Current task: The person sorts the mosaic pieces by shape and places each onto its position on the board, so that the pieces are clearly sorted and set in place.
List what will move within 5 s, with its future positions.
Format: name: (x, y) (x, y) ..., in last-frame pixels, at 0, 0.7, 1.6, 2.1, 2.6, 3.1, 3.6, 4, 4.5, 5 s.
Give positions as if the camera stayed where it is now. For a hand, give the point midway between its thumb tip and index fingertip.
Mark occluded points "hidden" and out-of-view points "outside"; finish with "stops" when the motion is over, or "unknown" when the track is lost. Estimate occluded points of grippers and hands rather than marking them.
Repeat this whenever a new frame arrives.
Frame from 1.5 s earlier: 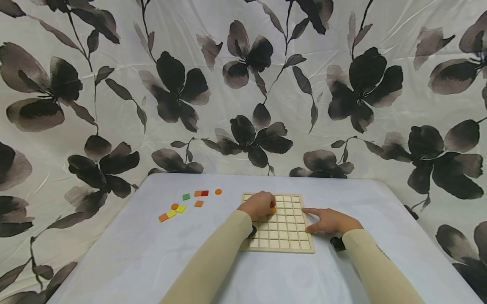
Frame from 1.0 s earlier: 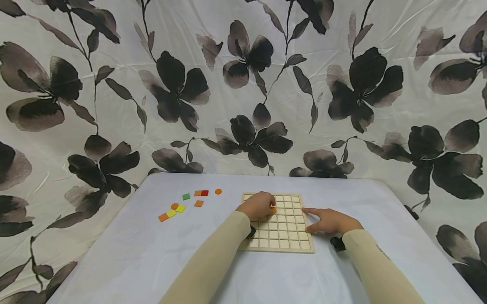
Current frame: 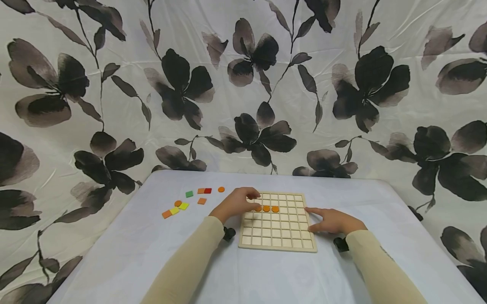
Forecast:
orange round mosaic piece: (178, 203) (178, 203) hidden hidden hidden hidden hidden (187, 195) (206, 193) (228, 198)
left hand: (254, 200) (225, 198) (189, 195) (179, 198) (175, 202) (174, 204) (174, 204) (182, 199) (201, 197) (223, 198)

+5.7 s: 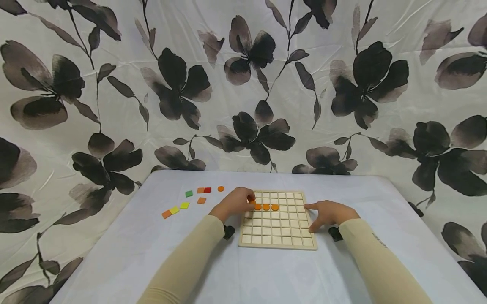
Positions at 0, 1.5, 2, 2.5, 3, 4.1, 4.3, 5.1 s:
orange round mosaic piece: (253, 202) (280, 207) stops
left hand: (247, 203) (275, 206) (277, 207) (277, 208) (277, 205) (256, 196) (251, 195) (235, 190)

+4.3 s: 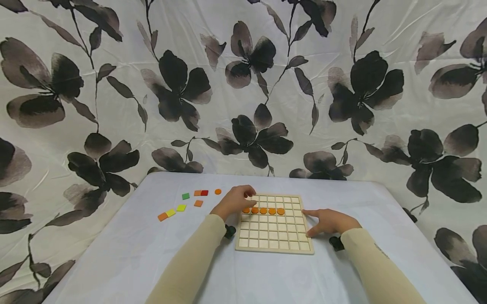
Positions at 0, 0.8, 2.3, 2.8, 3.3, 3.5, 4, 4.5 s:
orange round mosaic piece: (218, 192) hidden hidden hidden hidden (231, 191) (244, 192) (254, 195)
left hand: (249, 198) (233, 192) (215, 190) (214, 191) (221, 192) (225, 191) (239, 192) (249, 195)

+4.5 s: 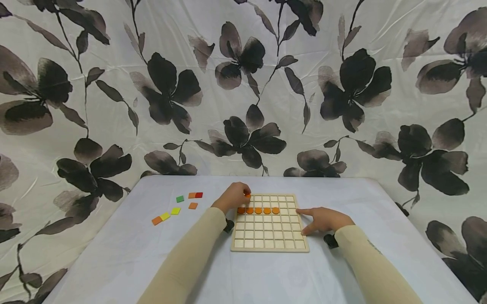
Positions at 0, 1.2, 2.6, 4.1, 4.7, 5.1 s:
orange round mosaic piece: (248, 196) (268, 204) (282, 209) stops
left hand: (243, 196) (264, 204) (277, 209) (278, 210) (273, 210) (269, 208)

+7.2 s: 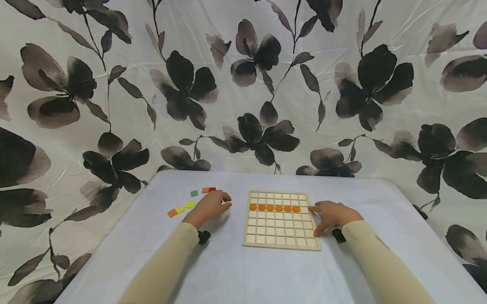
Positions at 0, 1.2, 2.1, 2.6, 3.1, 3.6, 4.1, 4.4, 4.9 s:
orange square mosaic piece: (172, 213) hidden hidden (174, 212) (174, 212) (175, 208) (190, 202) (198, 200) (214, 203)
left hand: (225, 203) (189, 199) (168, 210) (167, 214) (167, 215) (169, 210) (187, 202) (195, 200) (209, 203)

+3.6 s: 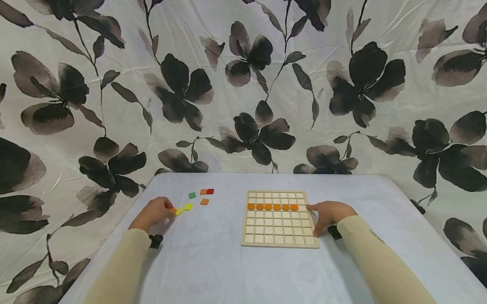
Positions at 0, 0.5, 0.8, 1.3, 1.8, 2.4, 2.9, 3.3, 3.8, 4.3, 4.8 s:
orange square mosaic piece: (173, 210) (188, 204) (196, 202) (212, 204) (228, 206) (242, 208) (249, 209) (251, 212) stops
left hand: (167, 212) (184, 204) (193, 201) (207, 204) (223, 207) (237, 208) (244, 210) (246, 211) (247, 212) (247, 212) (242, 209)

